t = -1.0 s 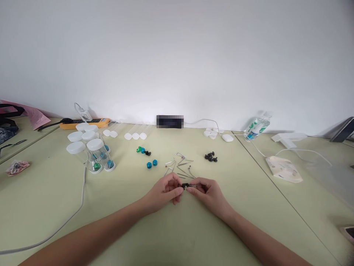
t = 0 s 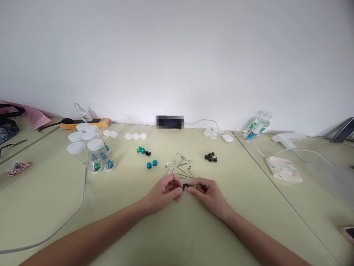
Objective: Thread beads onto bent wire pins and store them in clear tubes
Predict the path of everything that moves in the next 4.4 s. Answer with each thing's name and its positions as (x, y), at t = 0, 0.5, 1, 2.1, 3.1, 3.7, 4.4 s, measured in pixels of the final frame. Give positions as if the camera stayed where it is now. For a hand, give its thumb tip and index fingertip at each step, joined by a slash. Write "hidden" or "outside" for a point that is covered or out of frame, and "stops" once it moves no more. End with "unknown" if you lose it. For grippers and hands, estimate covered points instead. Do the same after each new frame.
wire pin with black beads: (187, 186) (186, 186) (186, 187) (180, 184) stops
left hand: (183, 188)/(181, 188) (182, 186)/(180, 189) (184, 192)/(180, 189) (178, 186)/(176, 185) (177, 181)/(174, 185) (178, 182)/(174, 185) (179, 185)/(174, 185)

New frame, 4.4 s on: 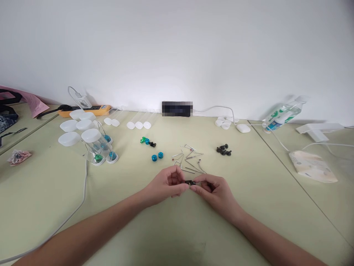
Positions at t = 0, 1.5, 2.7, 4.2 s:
left hand: (190, 184)/(184, 182) (187, 177)/(183, 182) (190, 185)/(183, 181) (192, 189)/(186, 180)

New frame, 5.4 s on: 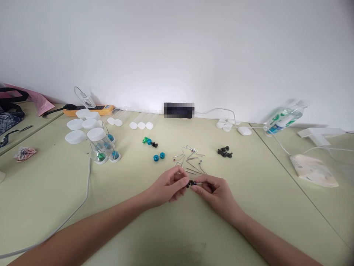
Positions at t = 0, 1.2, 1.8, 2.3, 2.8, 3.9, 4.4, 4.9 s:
left hand: (189, 178)/(188, 183) (191, 186)/(187, 179) (188, 180)/(185, 183) (192, 186)/(186, 182) (191, 181)/(186, 182) (191, 186)/(187, 181) (192, 189)/(189, 184) (191, 189)/(189, 184)

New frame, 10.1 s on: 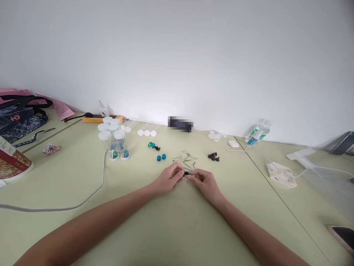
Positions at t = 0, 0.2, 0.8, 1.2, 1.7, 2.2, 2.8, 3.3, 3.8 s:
left hand: (184, 171)/(185, 174) (185, 173)/(185, 172) (185, 173)/(185, 173) (185, 173)/(184, 173) (184, 173)/(182, 173) (185, 175)/(182, 175) (184, 173)/(182, 174) (184, 174)/(182, 174) (178, 149)/(176, 147)

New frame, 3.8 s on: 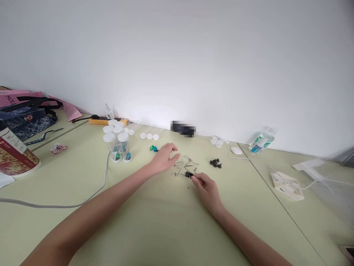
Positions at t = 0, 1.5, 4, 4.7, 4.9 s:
wire pin with black beads: (189, 174) (187, 177) (164, 183) (160, 174) (158, 169)
clear tube with white base: (155, 130) (168, 179) (168, 176) (163, 170) (158, 166)
left hand: (179, 153)/(178, 152) (164, 183)/(165, 178) (165, 186)/(167, 180) (161, 177)/(161, 170) (159, 171)/(158, 169)

